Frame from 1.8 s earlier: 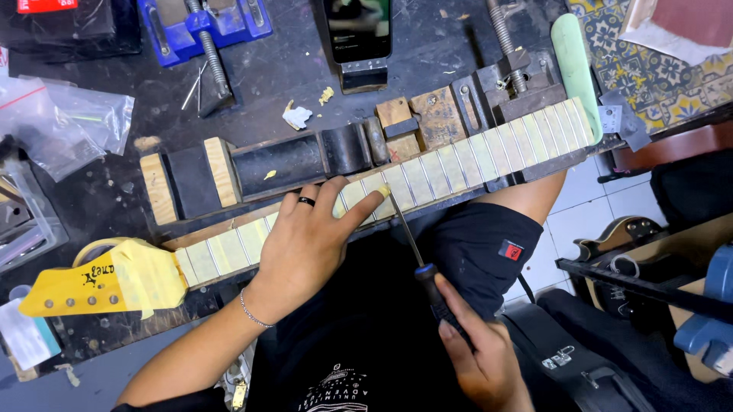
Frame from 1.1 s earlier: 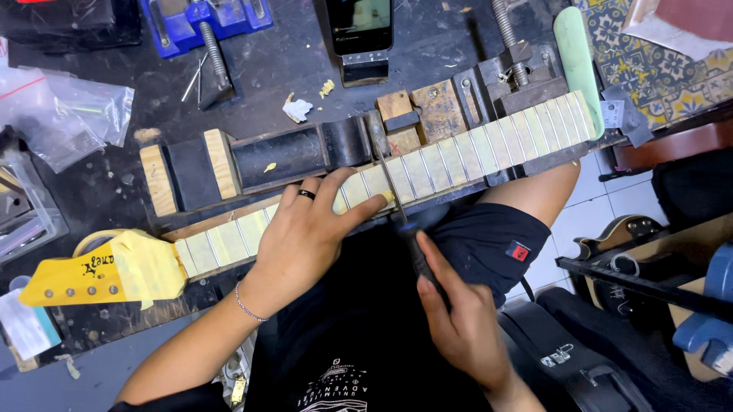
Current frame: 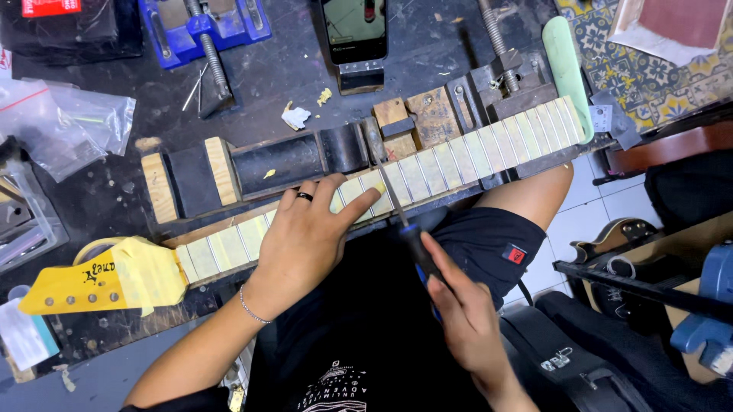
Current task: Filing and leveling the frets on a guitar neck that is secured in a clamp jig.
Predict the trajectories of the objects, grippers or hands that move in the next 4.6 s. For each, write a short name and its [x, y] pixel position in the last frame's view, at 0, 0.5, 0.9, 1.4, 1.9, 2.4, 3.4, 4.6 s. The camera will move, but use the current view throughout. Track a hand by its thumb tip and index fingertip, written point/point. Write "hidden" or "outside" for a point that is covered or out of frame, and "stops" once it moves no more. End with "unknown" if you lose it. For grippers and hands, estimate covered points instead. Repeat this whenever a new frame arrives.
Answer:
fret file with black and blue handle: [408, 230] [408, 226] [419, 274] [412, 252] [421, 278] [416, 268] [411, 247] [418, 272]
left hand: [329, 220]/[372, 190] [318, 225]/[378, 208] [316, 227]/[382, 210] [319, 224]/[381, 208] [320, 224]/[383, 212] [320, 224]/[382, 212] [315, 225]/[379, 204] [325, 223]/[376, 203]
right hand: [433, 281]/[424, 239] [436, 284]/[428, 242] [437, 319]/[432, 277] [443, 295]/[428, 254] [438, 324]/[434, 282] [435, 321]/[433, 277] [436, 299]/[429, 256] [444, 315]/[435, 273]

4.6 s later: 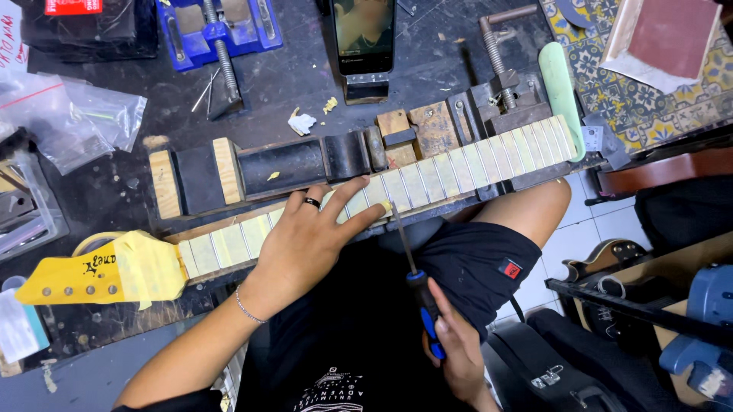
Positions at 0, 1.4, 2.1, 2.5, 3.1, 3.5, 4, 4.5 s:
fret file with black and blue handle: [416, 277] [418, 284] [421, 286] [421, 287] [410, 255] [416, 272] [409, 248] [419, 277]
left hand: [327, 224]/[378, 206] [329, 223]/[372, 206] [337, 229]/[381, 212] [351, 228]/[379, 206] [354, 222]/[375, 195] stops
right hand: [440, 319]/[431, 279] [437, 332]/[435, 291] [428, 333]/[432, 302] [427, 329]/[431, 295] [418, 309]/[423, 269] [423, 320]/[428, 281] [420, 305]/[424, 268] [427, 324]/[433, 287]

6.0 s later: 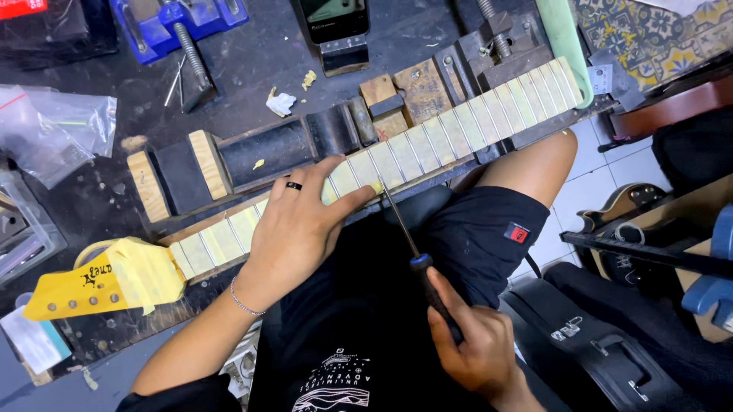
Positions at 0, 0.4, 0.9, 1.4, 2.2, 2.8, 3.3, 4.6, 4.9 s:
fret file with black and blue handle: [420, 262] [425, 269] [418, 260] [406, 236] [421, 265] [424, 264] [418, 248] [417, 212] [424, 254]
right hand: [432, 310]/[435, 271] [437, 317]/[440, 280] [430, 307]/[432, 268] [422, 294]/[424, 253] [432, 312]/[436, 275] [435, 313]/[439, 274] [432, 297]/[435, 262] [436, 265]/[436, 224] [444, 304]/[441, 266]

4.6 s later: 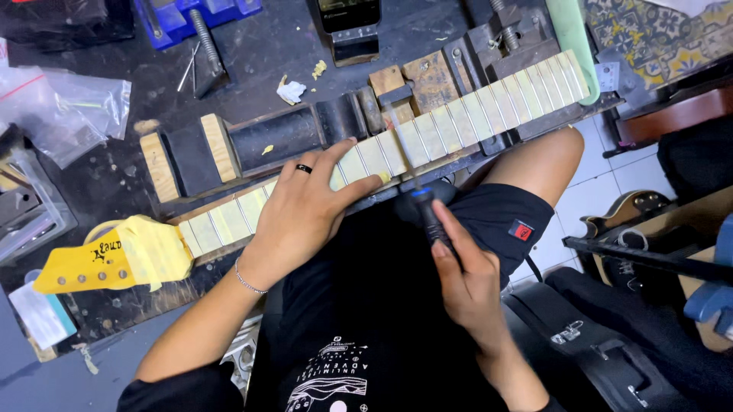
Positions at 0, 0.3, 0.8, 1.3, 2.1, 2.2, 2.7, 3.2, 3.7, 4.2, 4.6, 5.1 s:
fret file with black and blue handle: [420, 196] [426, 239] [425, 251] [412, 213] [427, 235] [429, 252] [429, 255] [428, 252] [425, 245] [409, 207] [407, 205] [406, 218]
left hand: [339, 189]/[375, 175] [340, 189]/[376, 177] [343, 187]/[377, 177] [343, 185]/[378, 174] [342, 189]/[380, 178] [339, 187]/[379, 177] [328, 188]/[378, 175] [329, 187]/[377, 175] [337, 189]/[374, 171] [345, 188]/[370, 162] [344, 187]/[367, 156] [344, 189]/[363, 151]
right hand: [438, 248]/[439, 209] [444, 288]/[443, 251] [436, 298]/[439, 261] [434, 268]/[433, 229] [456, 278]/[443, 241] [455, 294]/[447, 256] [453, 297]/[443, 259] [449, 296]/[442, 259] [444, 290]/[439, 250] [433, 258]/[426, 217] [428, 249]/[422, 210] [418, 267]/[419, 232]

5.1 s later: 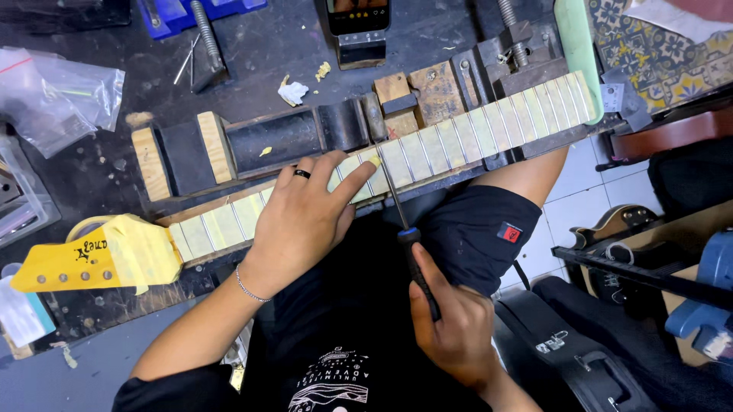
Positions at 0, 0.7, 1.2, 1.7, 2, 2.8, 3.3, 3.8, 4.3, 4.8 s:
fret file with black and blue handle: [408, 235] [403, 221] [414, 244] [404, 220] [411, 240] [408, 233] [410, 242] [396, 216] [411, 253] [417, 260]
right hand: [417, 285]/[420, 249] [416, 281]/[420, 241] [424, 294]/[428, 256] [418, 276]/[421, 237] [421, 288]/[424, 248] [420, 286]/[423, 246] [411, 288]/[416, 251] [405, 273]/[406, 233] [413, 301]/[417, 265] [417, 304]/[420, 270]

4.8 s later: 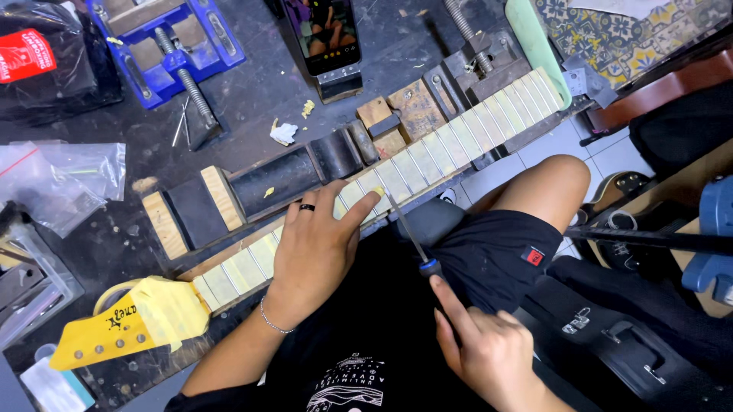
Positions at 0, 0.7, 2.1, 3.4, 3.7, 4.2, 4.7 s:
fret file with black and blue handle: [429, 267] [402, 234] [365, 231] [362, 232] [363, 230] [370, 250] [432, 262]
left hand: [349, 225]/[372, 197] [350, 229]/[371, 199] [363, 211]/[352, 191] [360, 212]/[347, 192] [359, 213]/[349, 192] [353, 222]/[367, 205] [375, 222]/[375, 205]
right hand: [438, 308]/[434, 276] [420, 284]/[410, 250] [384, 88]/[364, 46] [363, 80]/[316, 42] [389, 116]/[358, 81] [401, 298]/[388, 245] [450, 316]/[443, 273]

